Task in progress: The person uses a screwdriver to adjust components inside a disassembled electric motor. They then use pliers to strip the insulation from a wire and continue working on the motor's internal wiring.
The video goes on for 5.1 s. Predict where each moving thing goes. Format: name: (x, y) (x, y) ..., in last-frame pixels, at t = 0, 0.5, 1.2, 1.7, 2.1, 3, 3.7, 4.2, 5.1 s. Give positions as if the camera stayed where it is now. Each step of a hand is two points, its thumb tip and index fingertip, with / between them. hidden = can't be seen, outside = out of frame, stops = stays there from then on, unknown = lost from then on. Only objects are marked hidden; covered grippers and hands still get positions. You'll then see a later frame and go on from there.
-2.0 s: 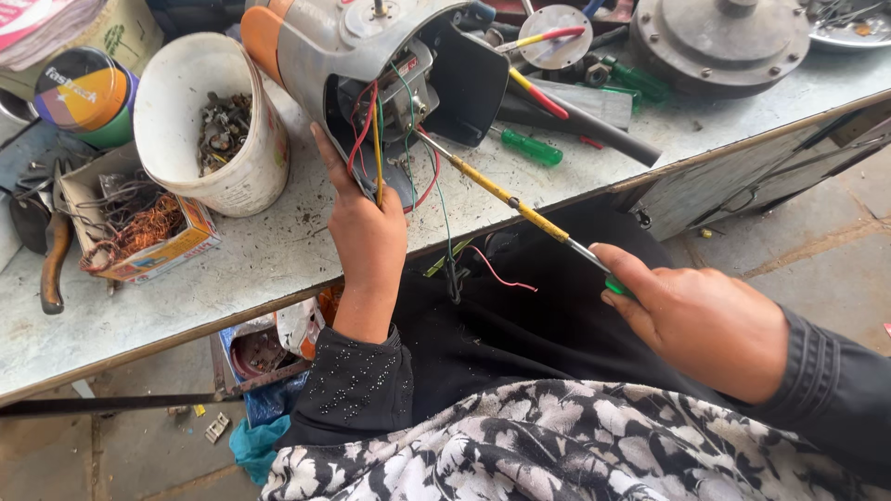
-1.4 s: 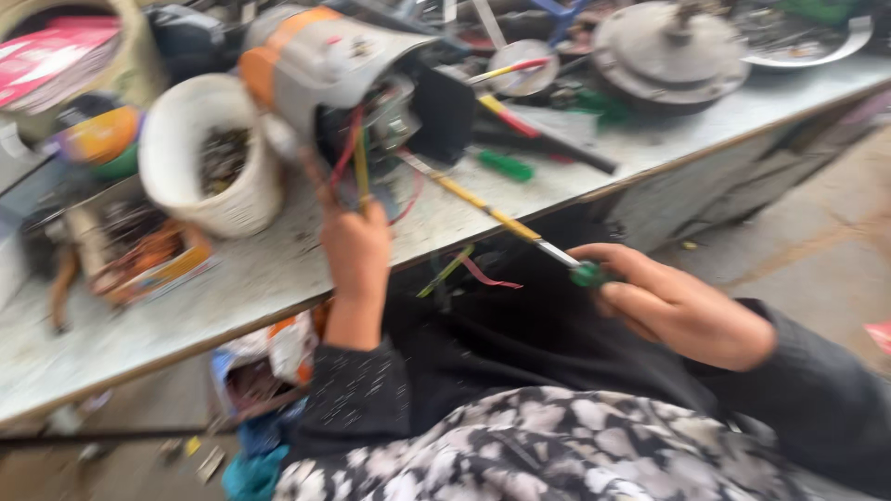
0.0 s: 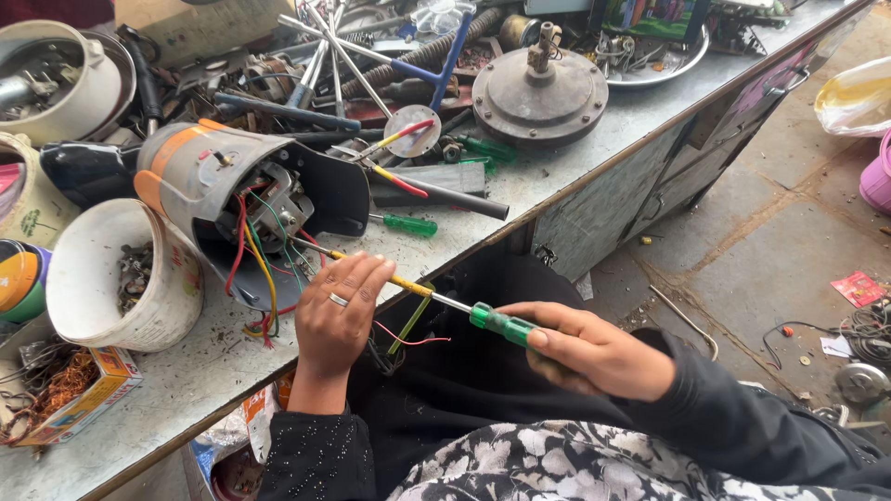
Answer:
left hand: (380, 275)/(389, 257) (372, 265)/(380, 252) (365, 257)/(366, 243) (352, 264)/(353, 245) (357, 260)/(357, 243) (356, 258)/(360, 244) (356, 256)/(353, 247) stops
right hand: (528, 333)/(494, 313) (517, 355)/(507, 287) (514, 349)/(502, 308) (514, 352)/(504, 315) (526, 339)/(517, 297) (514, 343)/(507, 285) (509, 335)/(491, 306) (516, 352)/(493, 310) (508, 352)/(481, 316)

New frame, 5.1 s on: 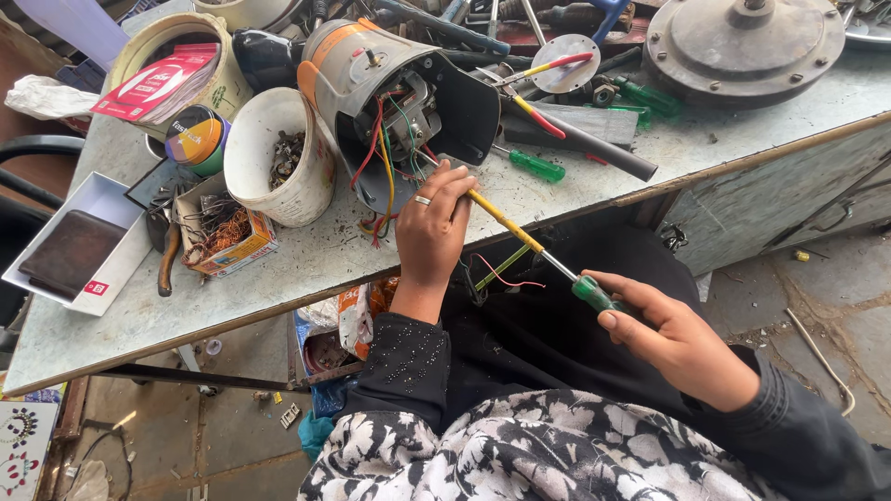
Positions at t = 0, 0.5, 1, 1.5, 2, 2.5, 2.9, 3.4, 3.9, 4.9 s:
long screwdriver with green handle and yellow shaft: (536, 249) (536, 247) (542, 244) (546, 238) (548, 232) (648, 158) (550, 73) stops
left hand: (468, 191)/(471, 180) (468, 192)/(469, 183) (465, 188)/(465, 176) (462, 187)/(458, 170) (458, 184)/(451, 169) (436, 178)/(401, 142) (448, 195)/(416, 161) (444, 199)/(397, 165) (436, 203)/(377, 161) (458, 205)/(444, 194)
right hand: (605, 321)/(585, 278) (602, 322)/(589, 275) (612, 319)/(593, 278) (619, 319)/(611, 275) (617, 300)/(606, 252) (711, 248)/(724, 187) (572, 126)/(574, 87) (410, 151)/(424, 147) (409, 156)/(414, 144) (436, 160)/(425, 150)

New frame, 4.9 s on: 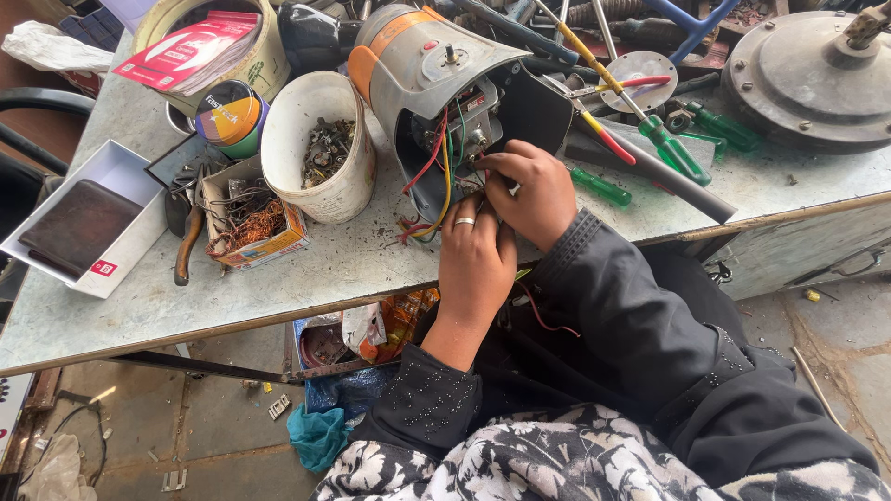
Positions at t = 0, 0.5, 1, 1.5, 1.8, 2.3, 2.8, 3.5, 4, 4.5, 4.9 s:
left hand: (507, 224)/(492, 210) (510, 228)/(485, 201) (509, 230)/(486, 203) (509, 228)/(487, 198) (512, 229)/(486, 198) (516, 230)/(485, 195) (517, 233)/(498, 200) (483, 209)/(473, 201) (473, 209)/(465, 198) (476, 215)/(467, 201) (328, 158)/(311, 131)
right hand: (492, 173)/(481, 162) (470, 167)/(479, 157) (473, 173)/(476, 153) (468, 171)/(474, 153) (469, 171)/(478, 154) (505, 167)/(493, 142) (482, 180)/(481, 156) (489, 208)/(486, 187) (488, 215)/(476, 190) (491, 200)/(483, 182) (485, 205)/(481, 194)

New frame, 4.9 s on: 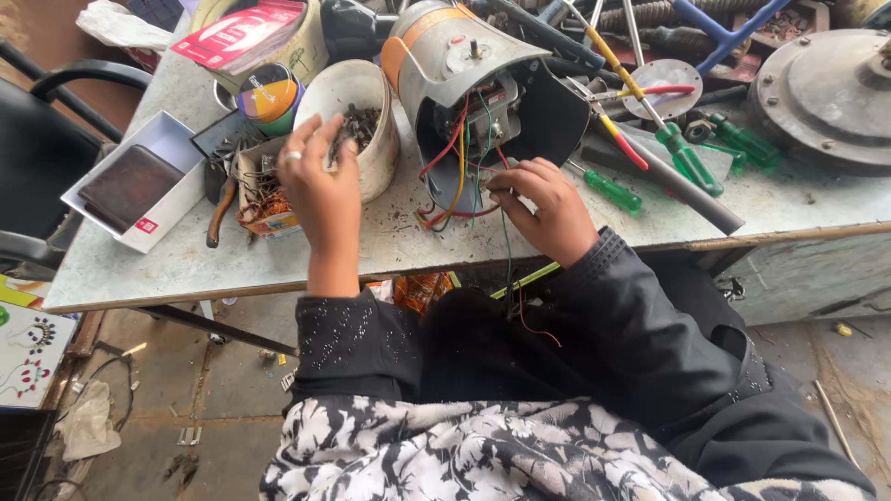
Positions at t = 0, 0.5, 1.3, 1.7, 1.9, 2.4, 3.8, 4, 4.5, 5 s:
short grey cable with red and green wires: (512, 303) (512, 303) (512, 303) (512, 303) (512, 309) (537, 324) (347, 380) (339, 373) (414, 330) (418, 344)
left hand: (351, 143)/(337, 116) (485, 211)/(480, 190) (351, 198)/(356, 186) (341, 142)/(330, 125) (501, 285)/(481, 284) (514, 298)/(527, 300) (244, 314)/(292, 312) (229, 329)/(278, 308) (451, 343)/(426, 313) (444, 344)/(439, 330)
right hand: (497, 198)/(493, 187) (493, 213)/(489, 194) (498, 207)/(497, 196) (507, 198)/(507, 189) (508, 198)/(510, 194) (544, 258)/(541, 220) (452, 350)/(422, 361) (472, 357)/(443, 344) (477, 311)/(465, 282) (459, 328)/(455, 317)

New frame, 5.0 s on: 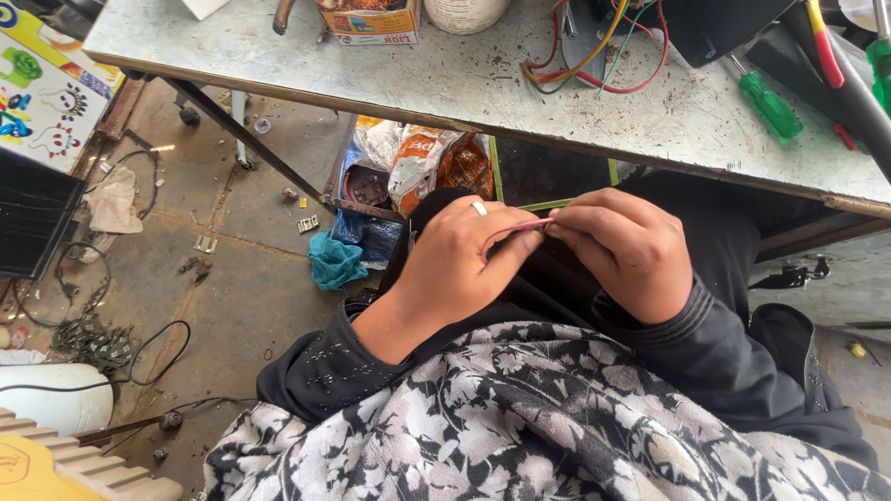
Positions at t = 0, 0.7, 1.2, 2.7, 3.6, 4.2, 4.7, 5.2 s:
short grey cable with red and green wires: (518, 230) (428, 275) (424, 307) hidden hidden hidden hidden hidden
left hand: (535, 241)/(534, 225) (449, 280)/(453, 285) (463, 310)/(434, 342) (327, 494)/outside (343, 337)/(321, 314) (680, 112)/(712, 31) (621, 61)/(645, 18) (660, 94)/(629, 87)
right hand: (556, 229)/(560, 215) (492, 297)/(491, 273) (494, 330)/(489, 314) (438, 148)/(404, 125) (638, 201)/(642, 169) (670, 183)/(689, 169) (759, 151)/(759, 164) (731, 190)/(748, 213)

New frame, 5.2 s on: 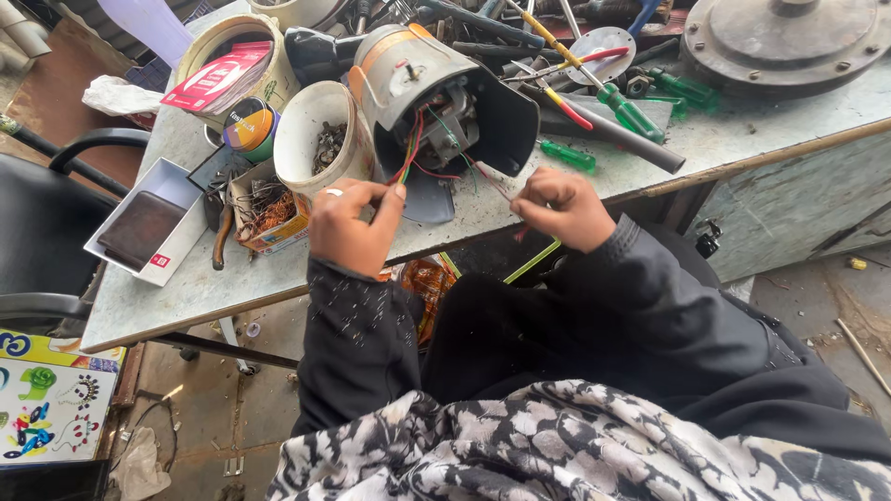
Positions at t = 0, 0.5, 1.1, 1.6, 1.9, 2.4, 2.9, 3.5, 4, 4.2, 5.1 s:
grey and orange motor housing with wires: (439, 104) (438, 101) (437, 99) (441, 95) (435, 100) (425, 85) (421, 89) (414, 92) stops
claw hammer with dark handle: (599, 125) (599, 125) (599, 125) (599, 125) (599, 125) (582, 111) (576, 84) (570, 79) (563, 8) (536, 4) hidden
left hand: (400, 187)/(389, 190) (449, 165)/(409, 127) (414, 144)/(369, 113) (432, 99)/(411, 54) (432, 111)/(401, 60) (394, 120)/(391, 86) (395, 125)/(389, 94) (390, 122)/(381, 92) (385, 126)/(379, 92) (386, 124)/(378, 94) (384, 118)/(379, 96)
right hand: (515, 207)/(538, 215) (500, 234)/(528, 232) (502, 223)/(509, 216) (503, 226)/(504, 216) (498, 226)/(498, 216) (612, 124)/(608, 103) (624, 92)/(611, 72) (586, 84)/(565, 58) (573, 12)/(561, 29) (543, 19)/(528, 18) (533, 71)/(481, 35)

